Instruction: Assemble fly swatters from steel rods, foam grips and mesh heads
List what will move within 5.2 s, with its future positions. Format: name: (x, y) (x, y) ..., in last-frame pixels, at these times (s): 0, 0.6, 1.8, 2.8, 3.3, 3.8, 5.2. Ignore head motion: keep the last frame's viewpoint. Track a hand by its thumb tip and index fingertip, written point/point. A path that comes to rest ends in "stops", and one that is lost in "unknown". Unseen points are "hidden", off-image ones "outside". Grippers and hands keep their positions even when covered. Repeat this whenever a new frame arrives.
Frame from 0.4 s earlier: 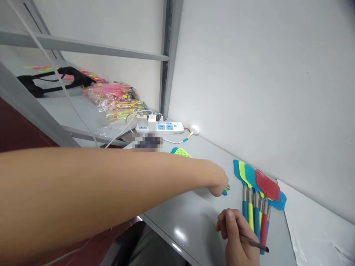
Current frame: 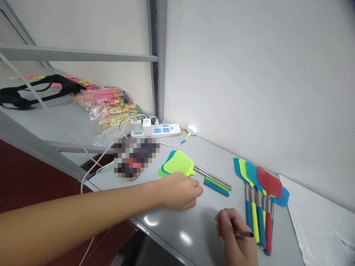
steel rod with lime foam grip: (240, 233) hidden (212, 209) hidden hidden hidden (206, 190)
left hand: (193, 199)/(191, 197) (194, 182)/(192, 183) (189, 187)/(191, 191) unknown

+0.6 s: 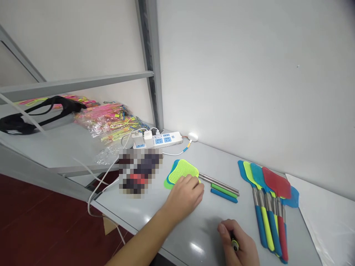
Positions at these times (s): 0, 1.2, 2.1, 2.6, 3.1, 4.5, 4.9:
steel rod with lime foam grip: hidden (223, 219) hidden hidden hidden (215, 198) (221, 203)
lime yellow mesh swatter head: (184, 171) (184, 171) (184, 171) (184, 171) (184, 171) (189, 175) (190, 175)
left hand: (202, 191)/(200, 193) (198, 198)/(200, 202) unknown

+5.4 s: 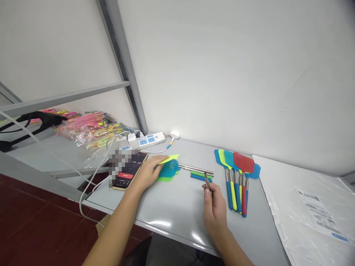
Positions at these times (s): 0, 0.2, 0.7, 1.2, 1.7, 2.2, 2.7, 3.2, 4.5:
steel rod with lime foam grip: (210, 189) (206, 190) (218, 210) (213, 211) (207, 213) (199, 228) (202, 222) (199, 217) (199, 207)
lime yellow mesh swatter head: (169, 159) (169, 161) (192, 183) (184, 167) (176, 161) (169, 169) (171, 167) (166, 177) (171, 170)
left hand: (161, 165)/(169, 158) (157, 167)/(170, 158) (182, 201)/(170, 179) (184, 164)/(187, 163) (176, 180)/(181, 168) (163, 194)/(183, 182) (176, 192)/(193, 192) (176, 191)/(187, 190) (174, 183)/(185, 182)
right hand: (206, 191)/(202, 187) (203, 193)/(199, 186) (204, 201)/(204, 202) unknown

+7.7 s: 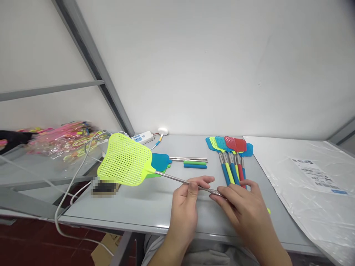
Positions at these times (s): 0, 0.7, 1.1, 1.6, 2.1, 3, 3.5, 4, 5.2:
steel rod with lime foam grip: (211, 191) (217, 177) (224, 179) (204, 165) (209, 165) (251, 186) (266, 194) (265, 196) (257, 197)
lime yellow mesh swatter head: (125, 160) (83, 160) (93, 157) (70, 137) (90, 145) (92, 154) (146, 172) (144, 176) (130, 174)
left hand: (192, 179)/(207, 189) (153, 164)/(166, 165) (178, 167)/(191, 170) (136, 147)/(149, 152) (173, 153)/(184, 156) (169, 164)/(180, 168) (181, 173)/(189, 176) (167, 178)/(179, 179) (142, 174)/(151, 165)
right hand: (216, 195)/(216, 195) (250, 181)/(249, 176) (243, 183)/(242, 179) (270, 178)/(267, 178) (285, 178)/(286, 168) (320, 183)/(314, 201) (300, 183)/(283, 195) (291, 186)/(291, 201) (284, 185)/(269, 189)

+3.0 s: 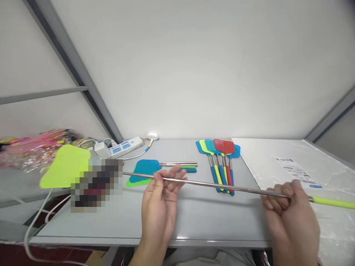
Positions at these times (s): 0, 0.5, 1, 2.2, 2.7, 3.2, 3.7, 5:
steel rod with lime foam grip: (233, 188) (247, 195) (245, 197) (238, 199) (239, 202) (200, 188) (196, 188) (193, 197)
lime yellow mesh swatter head: (65, 167) (131, 182) (127, 186) (112, 184) (134, 183) (106, 185) (107, 185) (102, 175)
left hand: (154, 171)/(165, 175) (166, 180)/(175, 182) (151, 186)/(164, 186) (126, 184)/(136, 173) (148, 184)/(156, 173) (124, 183)/(133, 171) (125, 183)/(133, 170) (121, 176)/(125, 165)
right hand: (295, 180)/(291, 198) (277, 182)/(264, 194) (270, 185)/(271, 199) (264, 185)/(251, 190) (257, 191)/(241, 185) (263, 178)/(243, 171) (249, 184)/(247, 176) (215, 208)/(219, 215)

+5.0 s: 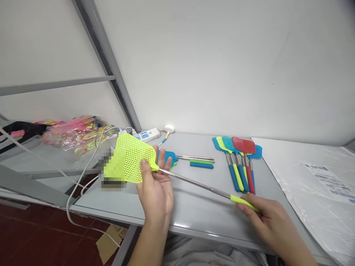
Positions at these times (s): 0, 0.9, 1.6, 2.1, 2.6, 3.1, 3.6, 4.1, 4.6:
steel rod with lime foam grip: (216, 191) (224, 183) (238, 166) (239, 170) stops
lime yellow mesh swatter head: (131, 159) (202, 130) (231, 135) (235, 137) (240, 140) (236, 141) (235, 141) (237, 141) (239, 141)
left hand: (148, 162)/(151, 152) (216, 155)/(222, 164) (239, 153)/(235, 150) (240, 149)/(234, 156) (241, 157)/(233, 166) (244, 184)/(240, 185) (250, 196)/(245, 167) (250, 192)/(246, 168) (253, 193)/(245, 171)
right hand: (236, 206)/(239, 213) (230, 190)/(218, 194) (280, 183)/(266, 179) (263, 180)/(255, 185) (262, 180)/(253, 181) (257, 183)/(249, 179) (253, 183)/(249, 180) stops

